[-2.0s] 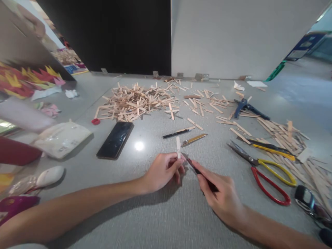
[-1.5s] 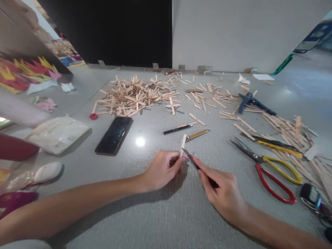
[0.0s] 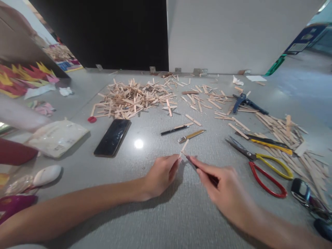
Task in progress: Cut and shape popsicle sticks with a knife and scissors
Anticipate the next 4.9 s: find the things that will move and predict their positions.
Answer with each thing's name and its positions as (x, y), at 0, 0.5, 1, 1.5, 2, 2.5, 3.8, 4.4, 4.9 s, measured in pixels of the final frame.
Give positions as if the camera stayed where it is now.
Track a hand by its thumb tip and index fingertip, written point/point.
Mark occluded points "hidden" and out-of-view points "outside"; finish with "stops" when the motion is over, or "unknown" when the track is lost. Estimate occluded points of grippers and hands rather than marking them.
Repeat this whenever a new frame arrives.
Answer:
pink utility knife: (204, 173) (201, 176) (209, 171) (201, 177) (211, 171) (201, 178) (203, 173) (213, 177) (216, 175)
left hand: (178, 161)/(173, 171) (178, 161)/(174, 171) (179, 161)/(173, 171) (178, 161)/(174, 171) (179, 162)/(175, 172) (179, 161)/(175, 171) (181, 156)/(177, 171) (181, 158)/(177, 173) (181, 160)/(182, 171)
right hand: (199, 169)/(185, 159) (200, 170)/(187, 158) (196, 172)/(184, 162) (203, 169)/(188, 157) (198, 173)/(185, 162) (201, 170)/(187, 158) (198, 175)/(186, 153) (204, 177)/(187, 157) (213, 175)/(198, 164)

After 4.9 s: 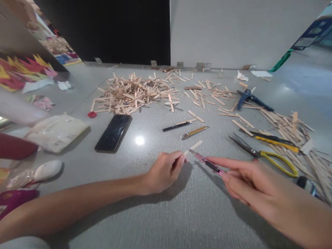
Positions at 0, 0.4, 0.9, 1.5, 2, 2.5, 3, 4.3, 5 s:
wooden popsicle stick: (187, 151) (186, 151) (187, 159) (184, 157) (185, 157) (187, 160) (187, 158) (187, 151) (187, 154)
pink utility knife: (220, 172) (205, 184) (206, 169) (214, 168) (208, 176) (206, 181) (206, 182) (202, 167) (200, 170)
left hand: (184, 157)/(185, 168) (185, 157)/(180, 169) (198, 164)/(192, 158) (195, 159)/(188, 152) (194, 161)/(190, 152) (192, 167)/(190, 154) (189, 166)/(190, 153) (180, 159)/(180, 167) (180, 161)/(181, 169)
right hand: (218, 173)/(201, 161) (194, 180)/(186, 173) (199, 165)/(204, 182) (210, 166)/(199, 159) (201, 173)/(187, 163) (204, 173)/(193, 163) (204, 172)/(193, 161) (201, 167)/(195, 177) (197, 169)/(190, 175)

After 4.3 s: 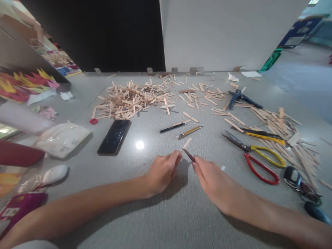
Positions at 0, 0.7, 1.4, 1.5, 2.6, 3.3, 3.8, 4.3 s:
wooden popsicle stick: (183, 150) (183, 152) (184, 152) (184, 152) (184, 153) (189, 161) (184, 151) (187, 160)
pink utility knife: (197, 164) (195, 167) (195, 167) (195, 166) (193, 166) (211, 172) (219, 166) (220, 186)
left hand: (177, 158)/(177, 165) (177, 160)/(178, 167) (176, 160)/(179, 167) (176, 161)/(179, 167) (178, 162)/(179, 168) (190, 169)/(188, 180) (188, 158)/(188, 168) (187, 169)/(192, 180)
right hand: (196, 164)/(192, 173) (193, 165)/(187, 172) (187, 167)/(190, 173) (186, 168)/(190, 175) (184, 164)/(190, 174) (195, 165)/(201, 181) (207, 159)/(209, 180) (216, 186)/(204, 203)

